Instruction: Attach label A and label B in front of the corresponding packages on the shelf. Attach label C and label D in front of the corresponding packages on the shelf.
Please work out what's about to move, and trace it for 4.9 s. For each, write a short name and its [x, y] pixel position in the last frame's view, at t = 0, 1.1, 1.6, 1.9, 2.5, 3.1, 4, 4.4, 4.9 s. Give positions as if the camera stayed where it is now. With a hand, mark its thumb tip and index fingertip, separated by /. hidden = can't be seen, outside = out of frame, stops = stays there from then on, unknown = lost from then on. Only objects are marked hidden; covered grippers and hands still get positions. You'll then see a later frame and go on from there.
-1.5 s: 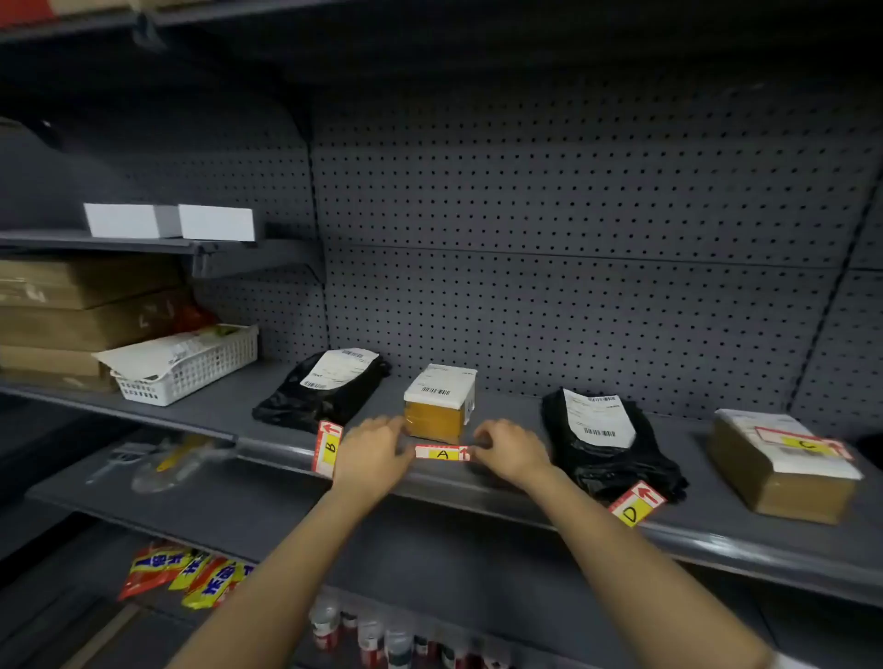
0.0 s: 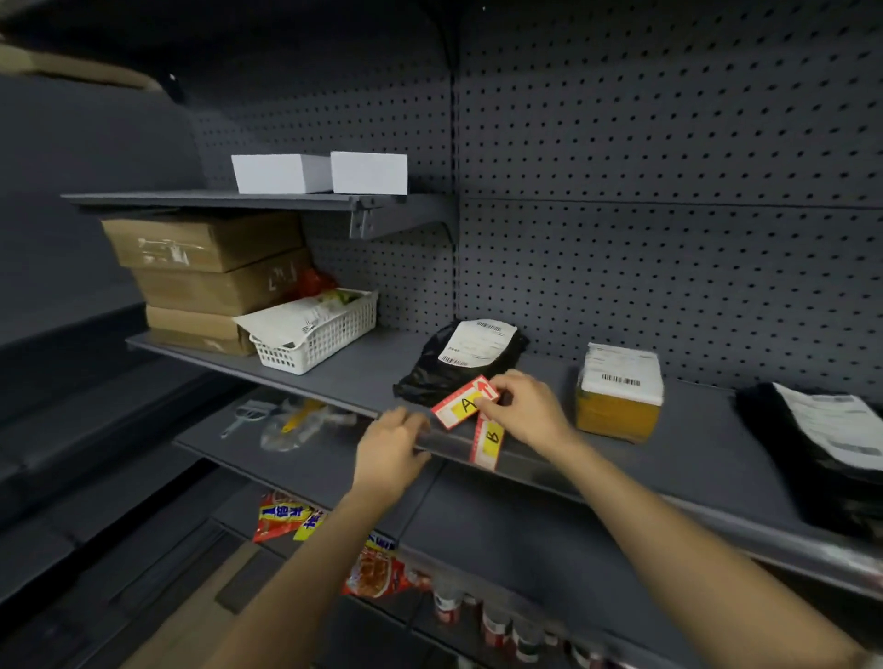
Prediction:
red and yellow label A: [464, 403] [443, 422] stops
red and yellow label B: [487, 441] [491, 441] [621, 480] [637, 480] [630, 481] stops
red and yellow label C: outside outside outside outside outside outside outside outside [878, 543]
left hand: [427, 452]/[424, 427] [441, 452]/[438, 442] [531, 475]/[525, 462] [639, 515]/[635, 502] outside outside [873, 603]/[860, 571] [845, 595]/[840, 557] [849, 590]/[840, 572]
right hand: [476, 399]/[479, 399] [478, 429]/[485, 413] [632, 466]/[635, 466] [703, 483]/[719, 442] outside outside outside outside outside

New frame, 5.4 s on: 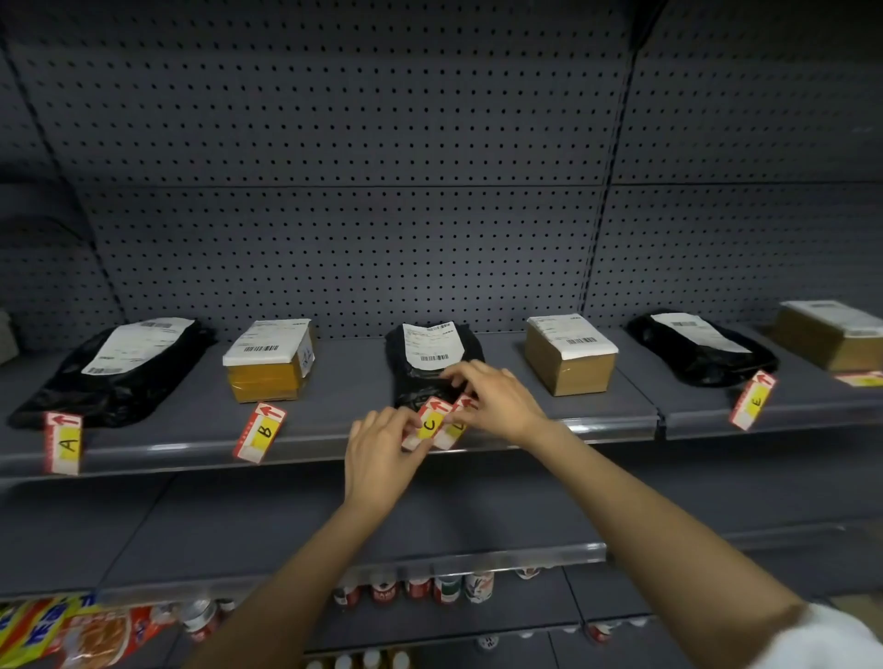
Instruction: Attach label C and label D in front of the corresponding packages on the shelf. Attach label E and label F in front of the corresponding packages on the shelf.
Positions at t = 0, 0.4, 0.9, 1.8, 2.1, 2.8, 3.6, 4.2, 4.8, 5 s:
red and yellow label D: [454, 423] [509, 421] [601, 418] stops
red and yellow label E: [752, 400] [752, 400] [752, 400] [748, 401] [727, 402] stops
red and yellow label F: [861, 379] [861, 379] [861, 379] [861, 379] [861, 379] [868, 378] outside outside outside outside
left hand: [428, 438]/[418, 425] [487, 435]/[486, 419] [575, 443]/[572, 429] [764, 419]/[764, 402] [859, 402]/[857, 384] [863, 377]/[845, 365] [875, 378]/[865, 364] outside outside outside
right hand: [445, 420]/[444, 378] [530, 411]/[531, 403] [628, 412]/[622, 403] [827, 426]/[824, 402] outside outside outside outside outside outside

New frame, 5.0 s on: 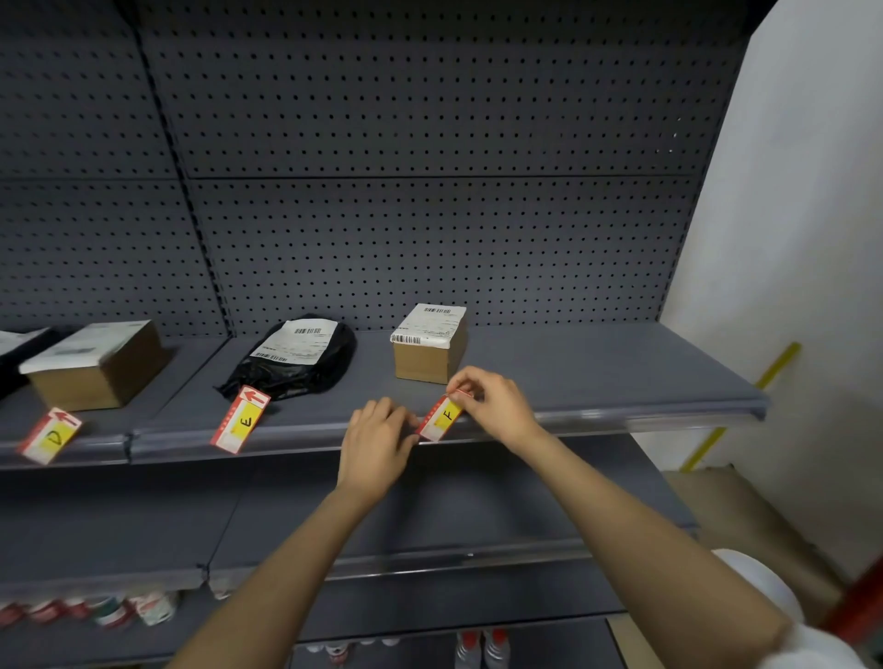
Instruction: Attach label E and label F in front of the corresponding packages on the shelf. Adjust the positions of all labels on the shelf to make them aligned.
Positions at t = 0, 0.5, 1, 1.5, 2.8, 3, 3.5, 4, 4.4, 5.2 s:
left hand: [413, 438]/[410, 426] [348, 431]/[346, 408] outside outside outside outside outside outside outside outside
right hand: [450, 395]/[448, 393] [416, 386]/[410, 378] [65, 488]/[53, 483] outside outside outside outside outside outside outside

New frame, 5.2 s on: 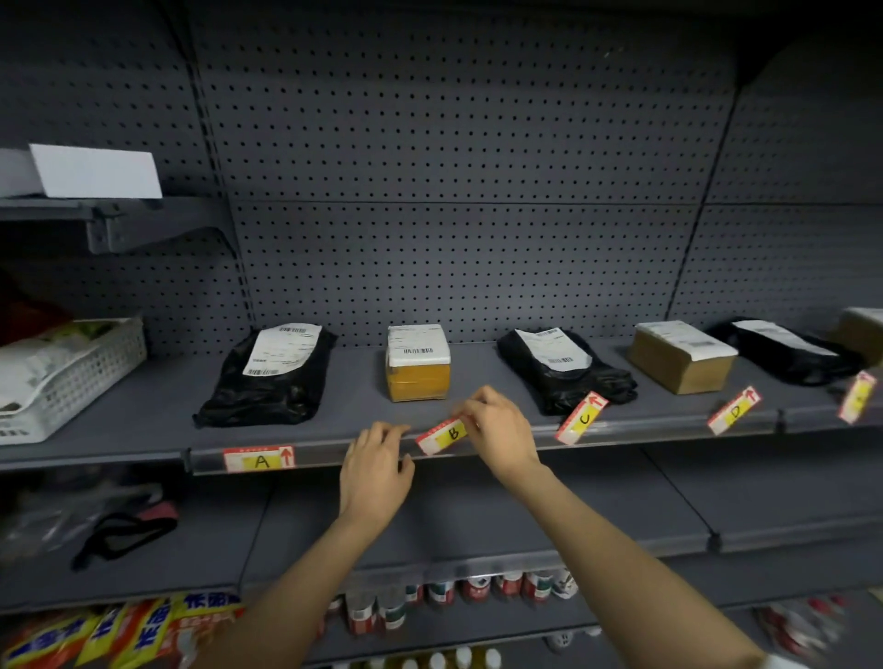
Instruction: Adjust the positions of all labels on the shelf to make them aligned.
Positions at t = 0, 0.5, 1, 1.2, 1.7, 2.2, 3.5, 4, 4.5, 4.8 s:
red and yellow label B: [444, 435] [412, 448] [418, 447] [438, 444] [416, 448] [416, 448] [416, 448] [416, 448] hidden hidden
red and yellow label C: [581, 418] [581, 418] [581, 418] [581, 418] [588, 428] [605, 429] [599, 435] stops
red and yellow label D: [734, 410] [734, 410] [734, 410] [734, 410] [734, 410] [734, 410] [735, 425] [715, 427] [703, 428] [703, 428]
left hand: [408, 453]/[405, 424] [390, 457]/[392, 430] [392, 464]/[393, 435] [437, 458]/[444, 434] [564, 451]/[563, 424] [596, 463]/[588, 421] [734, 442]/[720, 411] [730, 445]/[715, 413] [813, 434]/[805, 405] [873, 432]/[859, 397]
right hand: [464, 413]/[460, 413] [441, 431]/[434, 433] [463, 449]/[443, 429] [504, 443]/[487, 420] [621, 413]/[607, 410] [648, 426]/[636, 413] [777, 414]/[762, 411] [768, 419]/[753, 412] [843, 414]/[819, 392] outside/[863, 376]

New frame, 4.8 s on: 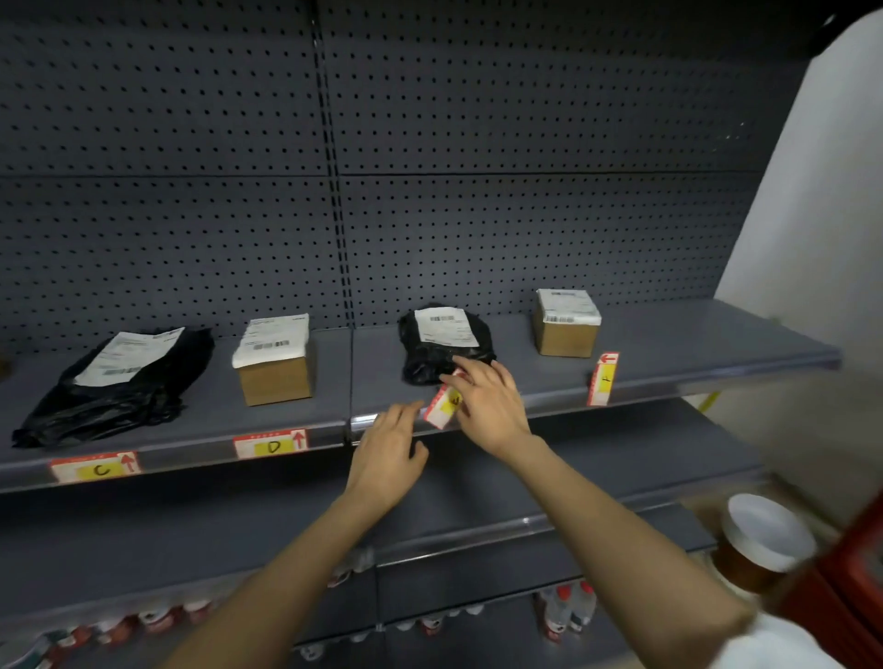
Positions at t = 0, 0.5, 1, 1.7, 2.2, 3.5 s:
red and yellow label E: [444, 403] [467, 410] [488, 412] [472, 415] stops
red and yellow label F: [603, 379] [603, 379] [603, 379] [616, 389] [598, 389] [602, 398]
left hand: [419, 441]/[419, 400] [453, 433]/[448, 396] [488, 414]/[488, 391] [597, 401]/[594, 375] [593, 405]/[592, 380] [588, 418]/[589, 388]
right hand: [459, 405]/[443, 374] [501, 411]/[482, 390] [536, 411]/[516, 390] [645, 377]/[637, 372] [619, 376]/[618, 375] [632, 390]/[624, 372]

